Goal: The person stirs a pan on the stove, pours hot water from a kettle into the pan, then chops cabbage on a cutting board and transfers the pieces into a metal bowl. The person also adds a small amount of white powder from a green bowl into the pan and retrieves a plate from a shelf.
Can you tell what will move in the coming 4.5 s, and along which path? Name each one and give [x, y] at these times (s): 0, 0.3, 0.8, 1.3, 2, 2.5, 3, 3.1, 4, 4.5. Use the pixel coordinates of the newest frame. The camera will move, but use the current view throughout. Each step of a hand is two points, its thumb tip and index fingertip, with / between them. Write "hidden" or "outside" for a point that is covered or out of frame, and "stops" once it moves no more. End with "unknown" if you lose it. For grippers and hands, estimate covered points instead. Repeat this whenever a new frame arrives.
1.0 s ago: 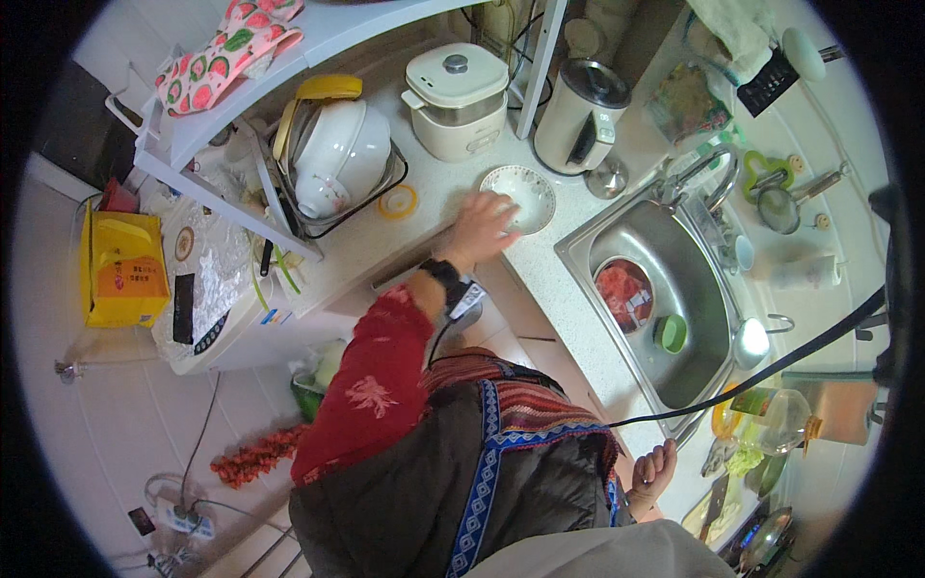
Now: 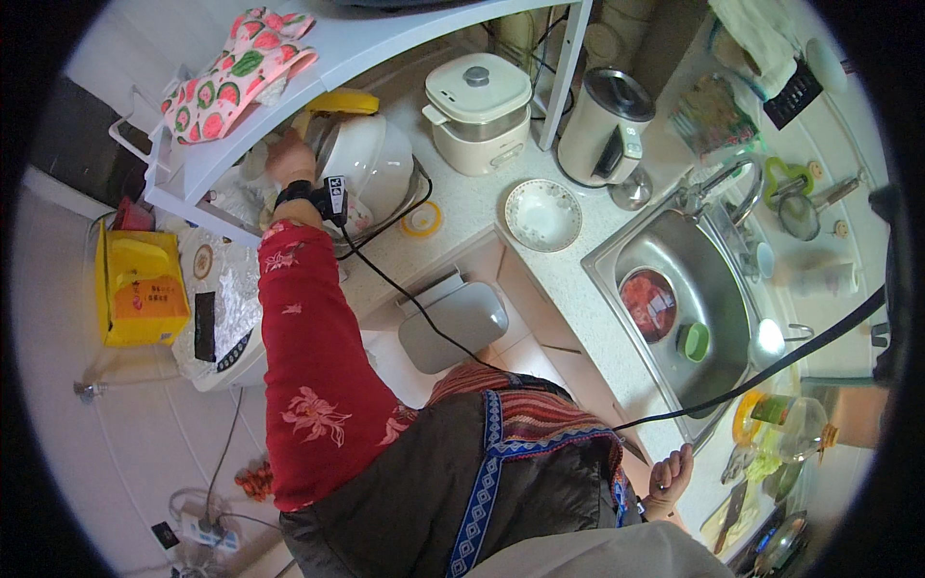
yellow lidded plastic box: [341, 103] [344, 101] [346, 122] [298, 331] [215, 263] [221, 272] stops
metal spatula: [734, 393] [738, 386] [744, 391] [752, 395] [745, 420] [738, 400] [747, 383] [745, 383] [734, 387] [724, 390]
left hand: [296, 141]/[292, 142] [308, 148]/[298, 145] [316, 135]/[306, 120] [241, 381]/[234, 350] [221, 284]/[224, 280] [239, 295]/[236, 297] [353, 233]/[343, 211] [351, 171]/[327, 149] [357, 138]/[341, 116] [342, 113]/[332, 101]
right hand: [691, 449]/[684, 455] [695, 445]/[688, 452] [699, 446]/[692, 452] [718, 448]/[712, 451] [703, 458]/[696, 466] [699, 443]/[693, 456] [707, 438]/[702, 444] [705, 436]/[699, 443] [685, 448]/[679, 454] [675, 448]/[670, 453]

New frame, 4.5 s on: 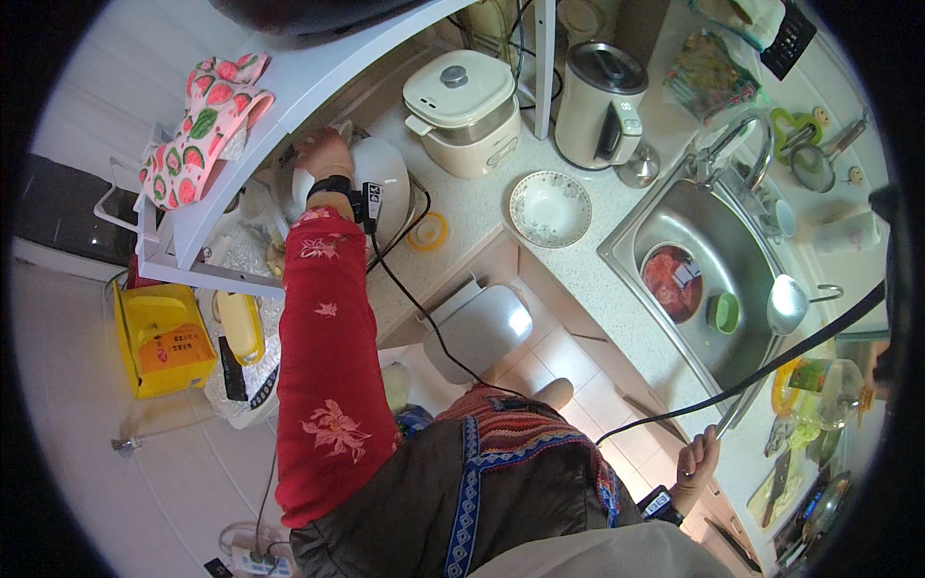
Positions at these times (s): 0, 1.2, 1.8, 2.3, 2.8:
large white deep plate: [306, 173] [370, 162] [618, 290] [706, 355] [753, 425]
metal spatula: [759, 364] [778, 366] [754, 367] [704, 406] [736, 460]
left hand: [329, 138]/[317, 128] [310, 137]/[309, 102] [538, 283]/[537, 242] [667, 319]/[679, 299] [738, 386]/[748, 377]
right hand: [714, 429]/[710, 436] [736, 424]/[730, 432] [720, 445]/[714, 448] [679, 468]/[673, 480] [710, 495]/[701, 493]

